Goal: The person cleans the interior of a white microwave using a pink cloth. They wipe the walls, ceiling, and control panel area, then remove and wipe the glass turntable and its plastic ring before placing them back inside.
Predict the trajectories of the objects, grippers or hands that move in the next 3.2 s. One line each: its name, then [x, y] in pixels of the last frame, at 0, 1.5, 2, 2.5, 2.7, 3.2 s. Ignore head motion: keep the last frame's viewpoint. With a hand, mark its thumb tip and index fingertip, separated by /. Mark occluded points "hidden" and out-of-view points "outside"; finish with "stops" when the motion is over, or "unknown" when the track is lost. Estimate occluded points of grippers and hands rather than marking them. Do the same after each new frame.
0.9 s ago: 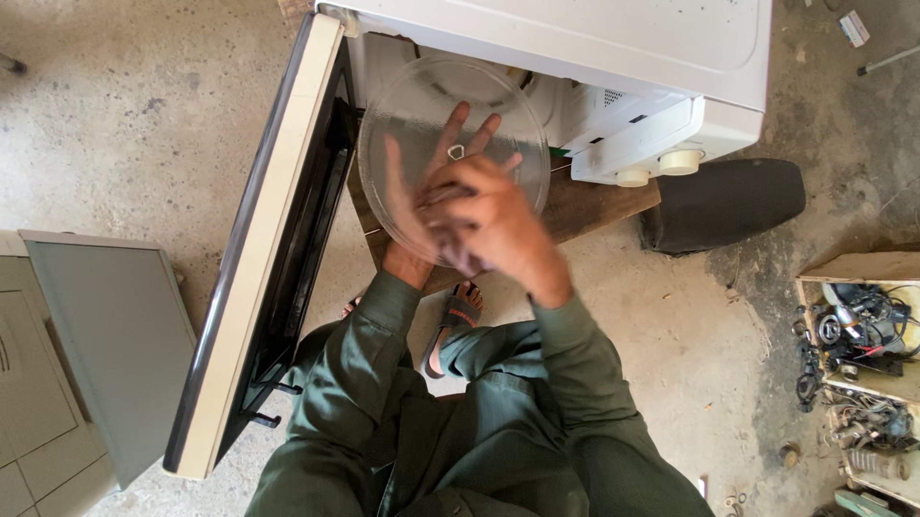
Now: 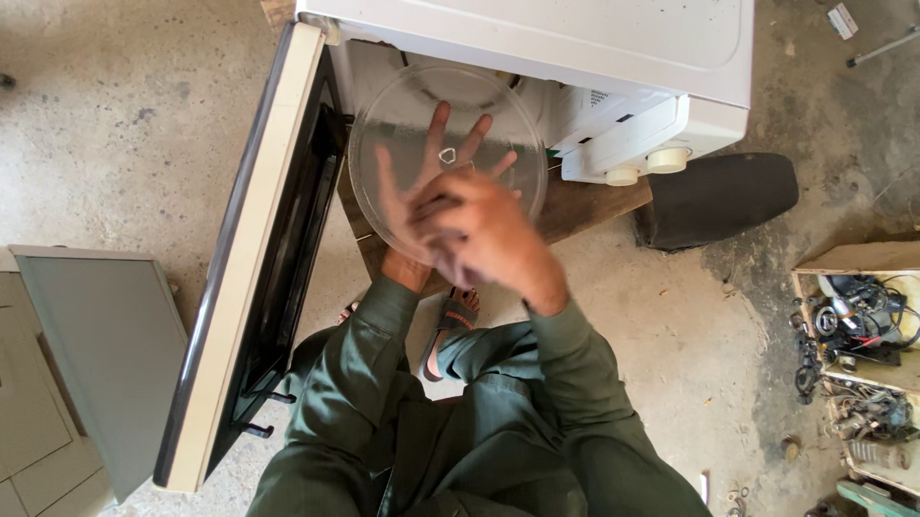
round glass turntable plate: [447, 165] [468, 182] [473, 185] [478, 191] stops
pink cloth: [448, 251] [519, 166] [518, 145] [504, 146] [473, 155] [473, 157]
left hand: [372, 153]/[445, 111] [398, 147]/[479, 124] [405, 147]/[485, 126] [419, 151]/[498, 142] [427, 151]/[502, 151] [427, 147]/[507, 152]
right hand: [426, 243]/[419, 229] [525, 142]/[526, 125] [519, 146]/[516, 109] [511, 142]/[510, 99] [477, 150]/[466, 118] [481, 146]/[466, 116]

